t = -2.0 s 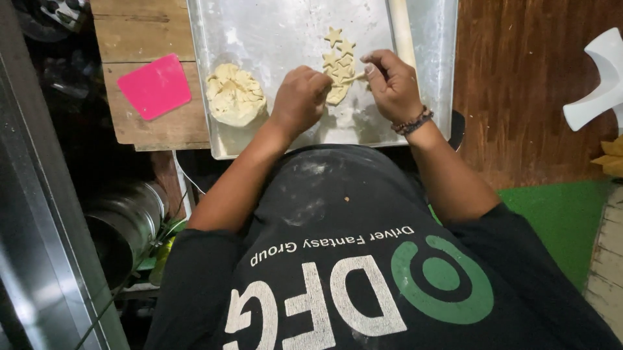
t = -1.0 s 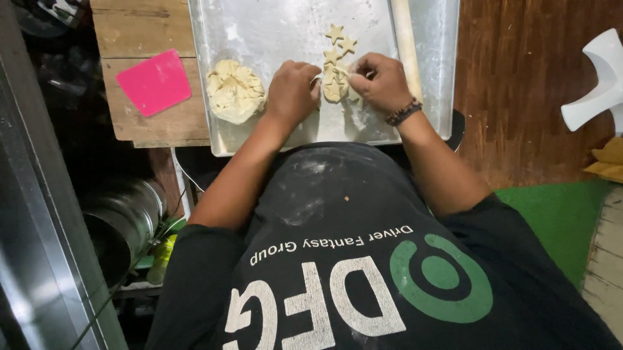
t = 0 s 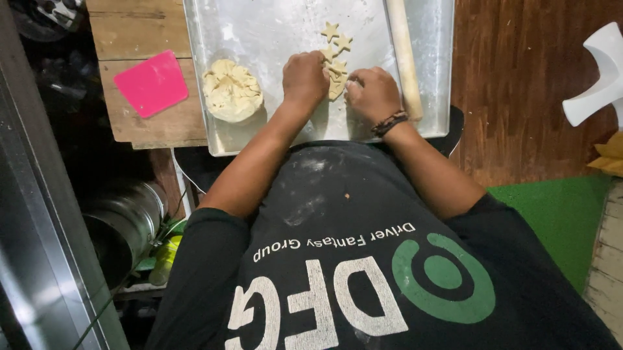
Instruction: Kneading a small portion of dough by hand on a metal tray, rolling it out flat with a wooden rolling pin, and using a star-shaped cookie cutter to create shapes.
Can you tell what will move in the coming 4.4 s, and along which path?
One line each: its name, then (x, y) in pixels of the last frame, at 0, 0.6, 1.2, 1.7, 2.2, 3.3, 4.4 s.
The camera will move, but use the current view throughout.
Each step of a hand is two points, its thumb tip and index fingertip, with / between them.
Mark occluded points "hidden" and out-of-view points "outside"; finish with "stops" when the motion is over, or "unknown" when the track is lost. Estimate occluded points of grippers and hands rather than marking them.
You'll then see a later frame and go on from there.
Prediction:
wooden rolling pin: (404, 53) (404, 53) (404, 53) (404, 53) (404, 53) (404, 53) (419, 26)
small clump of dough trimmings: (337, 85) (332, 88) (339, 92) (359, 88) hidden hidden hidden
left hand: (318, 72)/(321, 73) (319, 82)/(323, 77) (329, 96)/(335, 85) (315, 83)/(326, 76) (305, 27)/(325, 38) (305, 139)/(311, 115) (280, 143)/(286, 137)
right hand: (350, 84)/(350, 81) (347, 85)/(351, 86) (344, 100)/(340, 83) (359, 94)/(357, 86) (309, 83)/(301, 71) (317, 92)/(316, 86) (415, 70)/(429, 50)

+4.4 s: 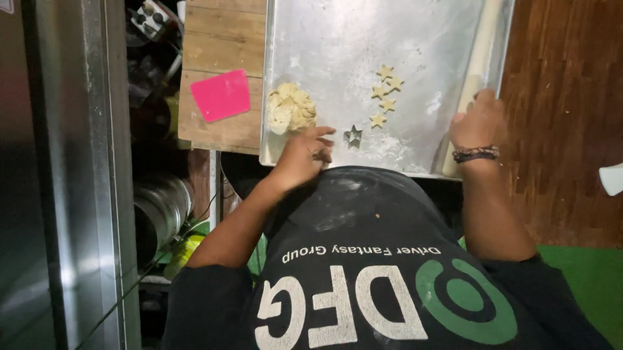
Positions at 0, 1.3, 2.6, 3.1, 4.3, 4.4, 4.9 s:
pink plastic dough scraper: (221, 95) (228, 92) (390, 70) (423, 77) (408, 65) (408, 59) (406, 87)
left hand: (326, 161)/(332, 156) (222, 113)/(211, 80) (353, 82)/(355, 77) (270, 104)/(271, 93) (276, 112)/(268, 96) stops
right hand: (461, 115)/(477, 99) (408, 112)/(410, 102) (397, 60)/(403, 51) (428, 68)/(439, 59) (408, 58)/(417, 53) (410, 54)/(419, 50) (402, 78)/(409, 72)

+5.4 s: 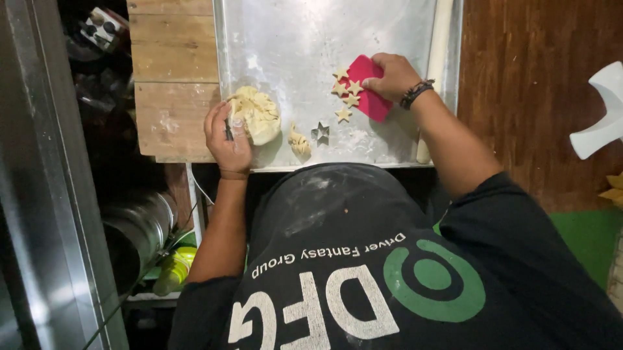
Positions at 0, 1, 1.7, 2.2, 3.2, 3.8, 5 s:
pink plastic dough scraper: (371, 87) (369, 96) outside outside outside outside outside
dough star: (341, 74) (341, 82) outside outside stops
dough star: (354, 87) (365, 81) outside outside hidden outside outside
dough star: (339, 88) (336, 89) outside outside outside stops
dough star: (350, 99) (347, 94) outside outside outside stops
left hand: (234, 121)/(228, 106) (191, 108)/(202, 100) (206, 89)/(193, 81) stops
right hand: (361, 83)/(370, 78) (364, 88)/(370, 81) outside outside outside outside outside

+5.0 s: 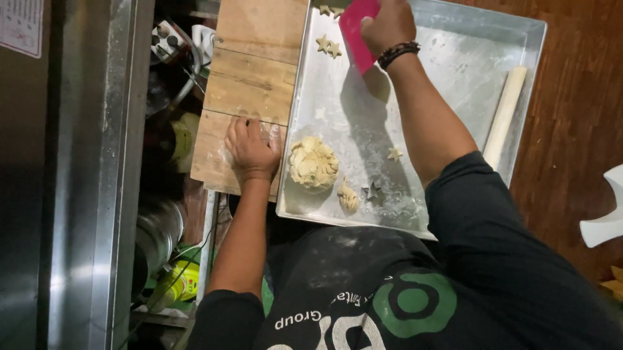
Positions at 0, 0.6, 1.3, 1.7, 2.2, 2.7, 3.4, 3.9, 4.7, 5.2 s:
pink plastic dough scraper: (359, 32) (347, 59) (353, 44) (344, 65) (351, 47) (348, 42) (368, 43) (429, 135) (376, 73) (368, 50)
dough star: (323, 44) (323, 43) (320, 36) (320, 36) (326, 20) (321, 26) stops
dough star: (334, 50) (334, 50) (334, 50) (335, 35) (338, 17) (327, 12) (336, 22) stops
dough star: (394, 154) (394, 154) (394, 154) (394, 154) (394, 154) (394, 154) (394, 154) (394, 154) (372, 63) (360, 21)
right hand: (370, 18)/(375, 14) (352, 50)/(357, 42) (362, 35)/(365, 21) (352, 50)/(353, 42) (359, 37)/(365, 16) (354, 30)/(362, 7) (374, 31)/(383, 18) (442, 141)/(430, 133) (364, 85)/(369, 82) (377, 48)/(368, 50)

